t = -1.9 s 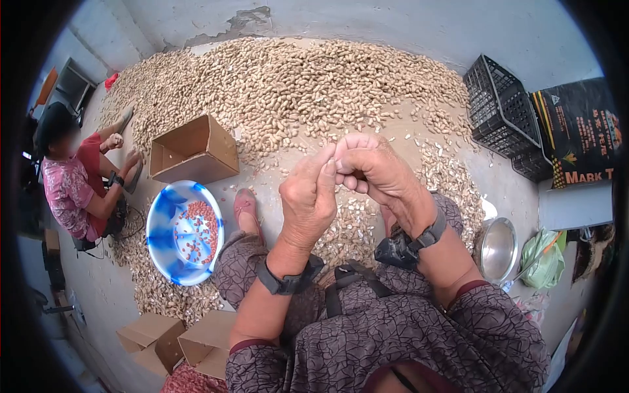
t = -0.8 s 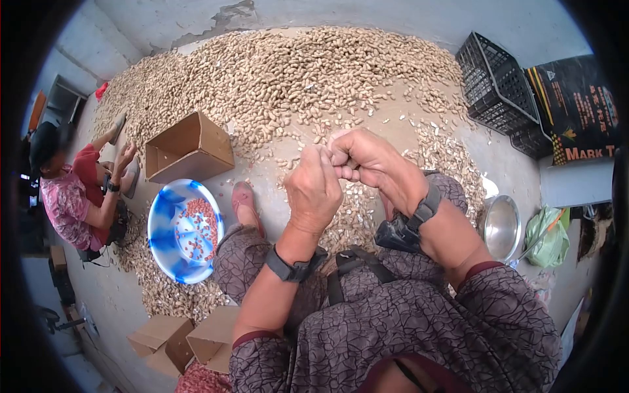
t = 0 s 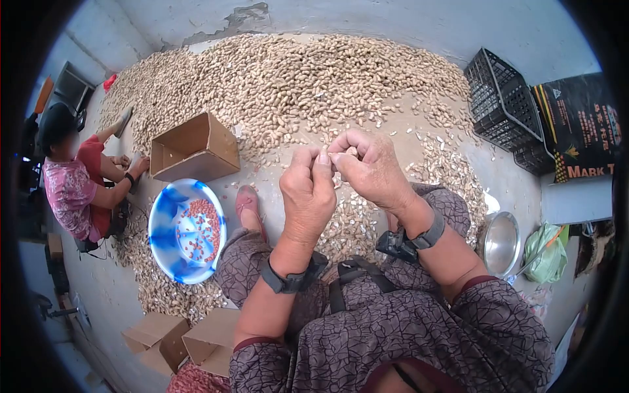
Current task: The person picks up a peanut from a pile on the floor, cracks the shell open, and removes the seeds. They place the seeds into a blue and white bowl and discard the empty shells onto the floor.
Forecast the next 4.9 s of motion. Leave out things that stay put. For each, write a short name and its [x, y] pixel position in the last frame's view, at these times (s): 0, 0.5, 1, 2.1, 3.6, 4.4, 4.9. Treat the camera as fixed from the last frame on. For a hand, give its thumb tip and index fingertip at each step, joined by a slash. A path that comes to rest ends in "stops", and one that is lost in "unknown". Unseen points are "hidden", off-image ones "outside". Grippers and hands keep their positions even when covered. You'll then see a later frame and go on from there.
tan peanut pod: [327, 153] hidden hidden [323, 152] [329, 163] [338, 164] [337, 167]
left hand: [324, 156]/[324, 158] [325, 147]/[336, 159] [320, 153]/[332, 161] [314, 149]/[329, 141] [314, 148]/[328, 154] [332, 162]/[345, 169] [337, 170]/[349, 160]
right hand: [339, 157]/[338, 157] [343, 160]/[344, 158] [337, 164]/[337, 162] [333, 148]/[332, 159] [340, 168]/[335, 167] [351, 169]/[350, 164] [345, 179]/[351, 170]

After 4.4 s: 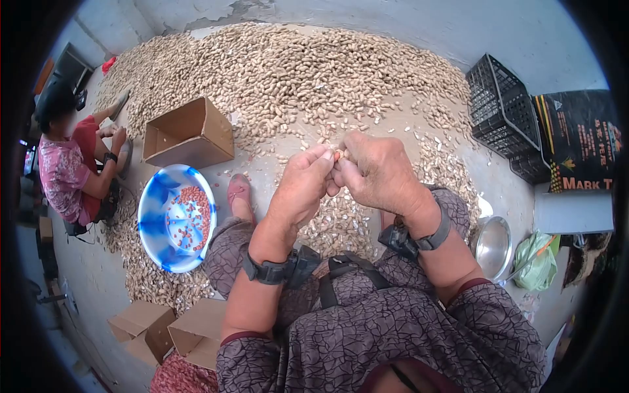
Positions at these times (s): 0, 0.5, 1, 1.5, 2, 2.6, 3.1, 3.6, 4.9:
left hand: [331, 152]/[344, 160] [337, 161]/[349, 152] [353, 182]/[366, 169] [341, 156]/[352, 146] [332, 150]/[344, 149] [332, 150]/[343, 145] [340, 155]/[344, 147] [331, 150]/[336, 145] [342, 159]/[361, 153]
right hand: [351, 160]/[351, 155] [345, 170]/[351, 162] [367, 151]/[366, 151] [363, 129]/[350, 154] [353, 138]/[341, 158] [350, 150]/[349, 149] [356, 148]/[354, 151] [346, 154]/[345, 149] [334, 158]/[328, 151]

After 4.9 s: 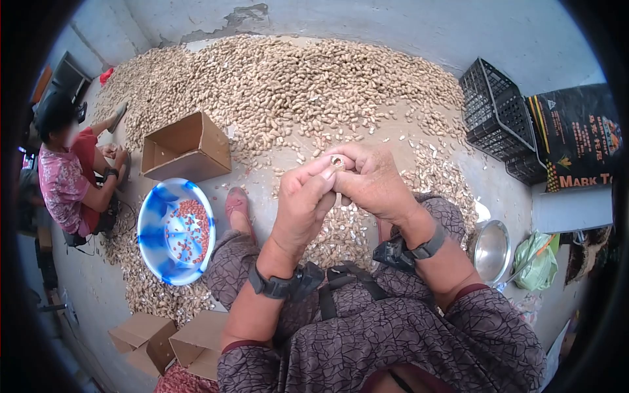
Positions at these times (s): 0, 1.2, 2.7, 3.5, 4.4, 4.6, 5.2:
tan peanut pod: [337, 164] [318, 160] [331, 165] [339, 166] hidden hidden hidden
left hand: [334, 173]/[354, 167] [313, 163]/[330, 161] [316, 162]/[334, 179] [340, 172]/[341, 180] [334, 178]/[348, 181] [333, 180]/[351, 175] [327, 166]/[341, 177]
right hand: [327, 172]/[321, 165] [325, 161]/[323, 175] [336, 166]/[332, 165] [343, 158]/[338, 166] [337, 175]/[345, 180] [340, 169]/[347, 175] [347, 174]/[349, 189]

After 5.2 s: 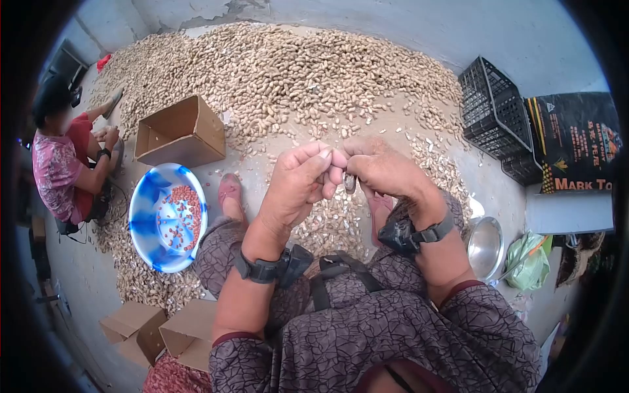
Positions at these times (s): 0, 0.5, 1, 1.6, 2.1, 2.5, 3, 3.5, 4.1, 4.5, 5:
tan peanut pod: hidden hidden hidden [329, 152] [328, 141] [320, 146] [338, 149] [339, 145] [339, 139] [338, 144] [328, 139]
left hand: [326, 149]/[339, 161] [308, 139]/[323, 132] [356, 182]/[353, 170] [313, 145]/[327, 148] [317, 144]/[329, 141] [312, 142]/[322, 144] [336, 150]/[352, 144] [335, 153]/[355, 154] [328, 144]/[354, 141] [322, 144]/[350, 142] [320, 134]/[345, 140]
right hand: [346, 159]/[347, 174] [331, 146]/[330, 178] [348, 120]/[329, 155] [337, 151]/[331, 148] [343, 150]/[336, 138] [333, 156]/[338, 138] [331, 159]/[318, 145] [336, 162]/[321, 153] [335, 149]/[313, 145] [330, 153]/[316, 149] [326, 149]/[320, 154]

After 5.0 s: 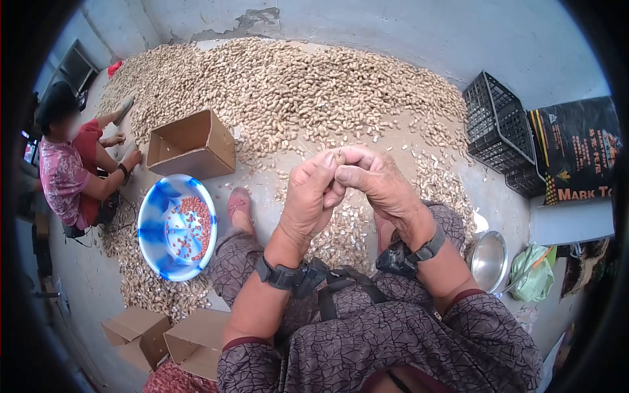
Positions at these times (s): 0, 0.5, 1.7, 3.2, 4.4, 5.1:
left hand: [332, 155]/[354, 160] [334, 157]/[345, 154] [332, 156]/[343, 173] [290, 144]/[302, 152] [304, 150]/[315, 161] unknown
right hand: [337, 168]/[331, 172] [342, 152]/[344, 165] [343, 169]/[351, 171] [367, 152]/[365, 147] [358, 141]/[356, 146] [367, 145]/[362, 147]

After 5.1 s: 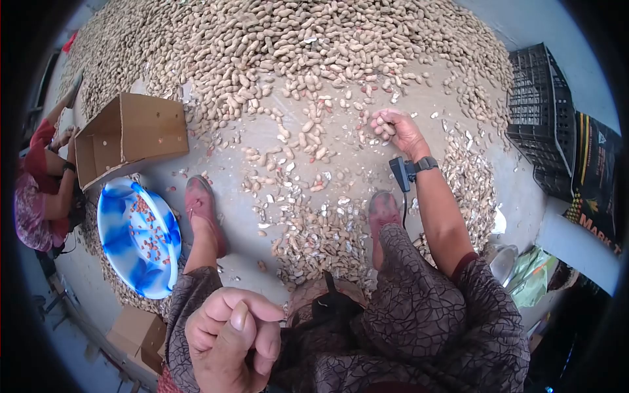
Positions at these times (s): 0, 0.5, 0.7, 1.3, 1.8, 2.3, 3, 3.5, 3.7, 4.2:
handful of peanut pods: [382, 128] [371, 115] [366, 115] [380, 153] [383, 177] [376, 170] [365, 160] [398, 180] hidden hidden
right hand: [383, 113]/[375, 116] [365, 114]/[371, 117] [360, 120]/[372, 115] [377, 146]/[372, 144] [379, 173]/[378, 175] [383, 189]/[385, 189] [362, 163]/[362, 164] [395, 183]/[393, 185] [393, 189]/[391, 189] [389, 196]/[389, 201]

